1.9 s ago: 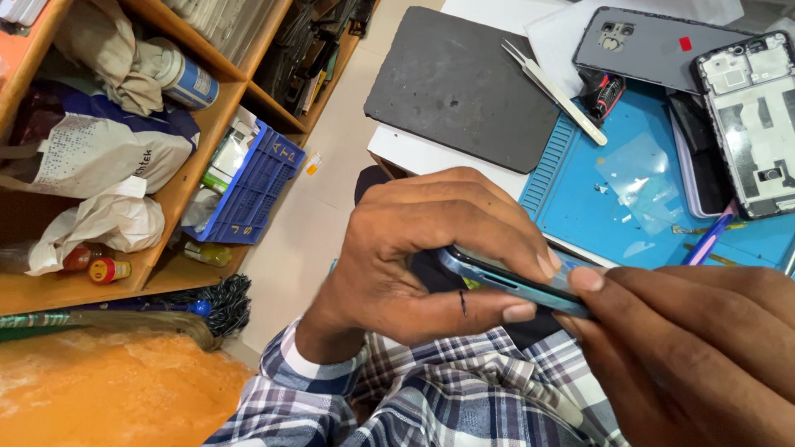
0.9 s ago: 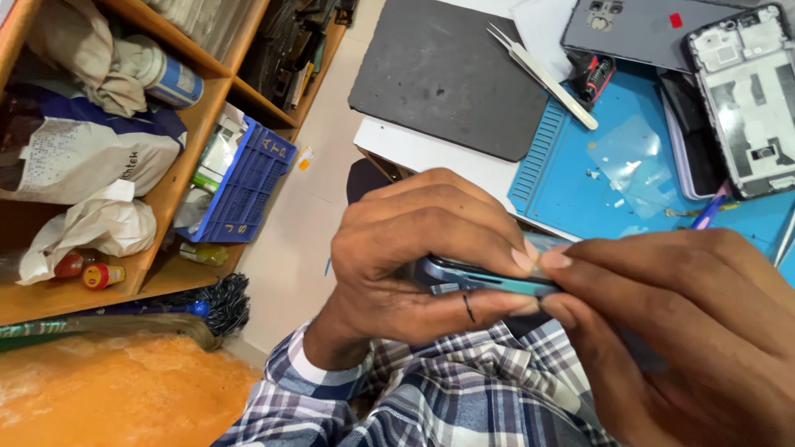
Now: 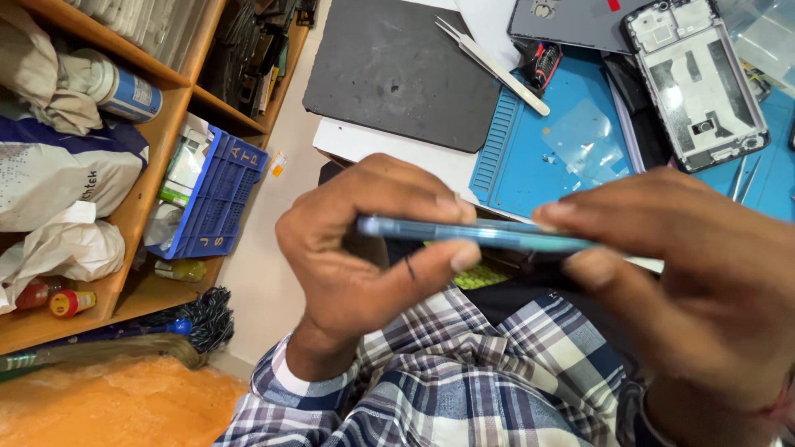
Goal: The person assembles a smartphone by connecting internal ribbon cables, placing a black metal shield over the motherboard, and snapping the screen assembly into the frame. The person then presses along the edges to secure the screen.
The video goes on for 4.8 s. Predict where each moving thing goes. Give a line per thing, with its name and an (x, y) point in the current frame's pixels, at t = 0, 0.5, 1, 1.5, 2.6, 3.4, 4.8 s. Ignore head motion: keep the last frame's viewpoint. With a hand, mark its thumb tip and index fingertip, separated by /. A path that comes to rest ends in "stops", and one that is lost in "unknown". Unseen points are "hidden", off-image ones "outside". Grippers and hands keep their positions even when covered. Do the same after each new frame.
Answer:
blue-framed smartphone: (509, 237) (515, 212) (493, 255) (503, 263) (508, 257) (503, 255) (489, 250)
left hand: (460, 241)/(441, 210) (448, 192)/(436, 173) (422, 271)/(395, 245) (408, 266)/(385, 227) (411, 207)/(426, 184) (415, 195)/(435, 185) (412, 199)/(430, 183)
right hand: (561, 242)/(561, 206) (548, 221)/(566, 183) (617, 288)/(621, 237) (647, 355)/(638, 275) (587, 359)/(616, 316) (540, 348)/(569, 284) (521, 333)/(554, 297)

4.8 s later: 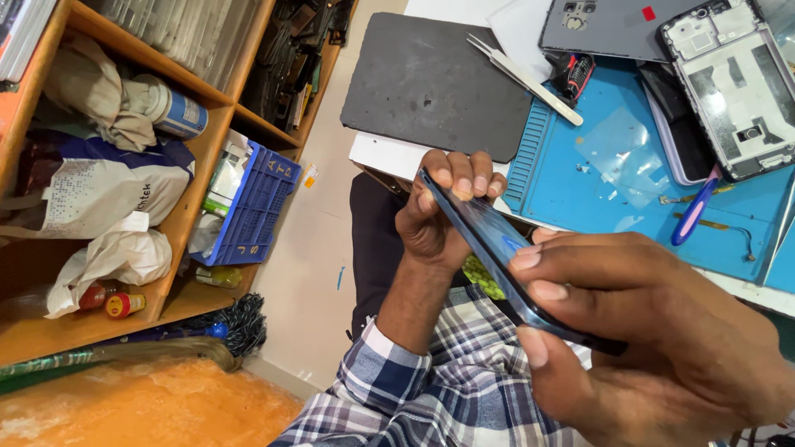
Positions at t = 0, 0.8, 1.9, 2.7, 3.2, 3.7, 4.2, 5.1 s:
blue-framed smartphone: (497, 251) (487, 246) (511, 265) (508, 270) (508, 269) (503, 269) (501, 300) (485, 365)
left hand: (427, 204)/(444, 189) (414, 226)/(412, 202) (490, 282)/(474, 257) (488, 277)/(478, 256) (488, 281)/(476, 258) (483, 228)/(490, 215) (498, 264)/(497, 263) (467, 364)/(459, 342)
right hand: (523, 326)/(552, 292) (533, 315)/(565, 256) (507, 283)/(519, 248) (503, 282)/(510, 249) (517, 276)/(545, 260) (540, 262)/(540, 257) (516, 272)/(518, 265) (490, 384)/(501, 356)

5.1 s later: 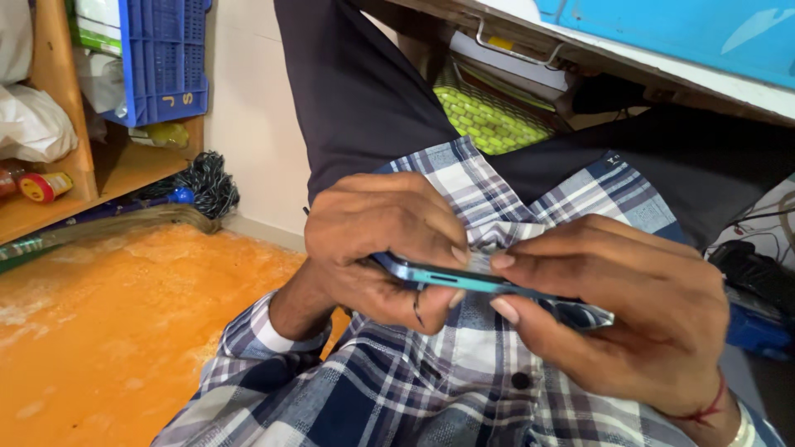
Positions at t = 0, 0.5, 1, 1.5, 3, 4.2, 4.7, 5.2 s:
blue-framed smartphone: (491, 278) (491, 276) (492, 230) (491, 224) (474, 193) (466, 150) (482, 165) (472, 149)
left hand: (466, 280)/(454, 253) (459, 278)/(453, 250) (456, 181)/(481, 133) (446, 178)/(472, 121) (416, 129)/(439, 52) (376, 88)/(497, 82) (388, 97)/(517, 90) (390, 81)/(478, 31)
right hand: (499, 300)/(512, 262) (506, 309)/(516, 265) (542, 236)/(530, 216) (543, 222)/(522, 214) (490, 247)/(495, 187) (547, 163)/(568, 149) (551, 86)/(565, 48) (520, 154)/(530, 127)

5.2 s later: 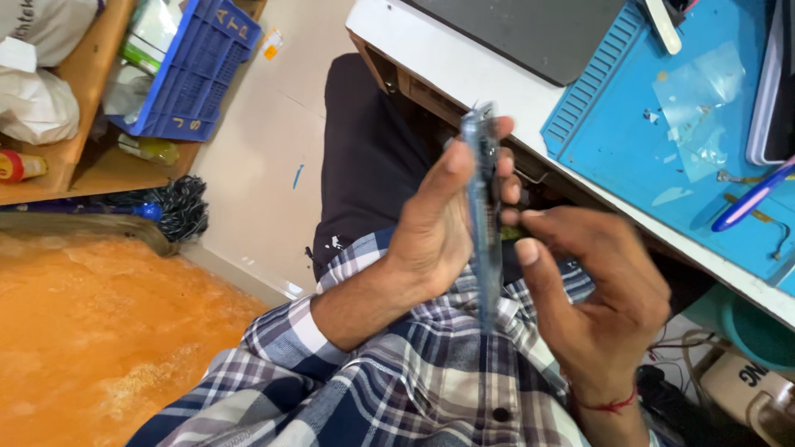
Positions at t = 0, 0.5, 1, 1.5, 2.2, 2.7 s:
blue-framed smartphone: (486, 217) (492, 230) (530, 196) (501, 188) (501, 194) (504, 194)
left hand: (445, 150)/(507, 131) (495, 173)/(492, 144) (492, 159)/(504, 116) (508, 163)/(492, 102) (514, 168)/(497, 118) (513, 170)/(497, 117)
right hand: (526, 232)/(539, 214) (519, 227)/(531, 193) (569, 206)/(565, 177) (543, 213)/(545, 176) (556, 200)/(543, 178) (558, 204)/(545, 187)

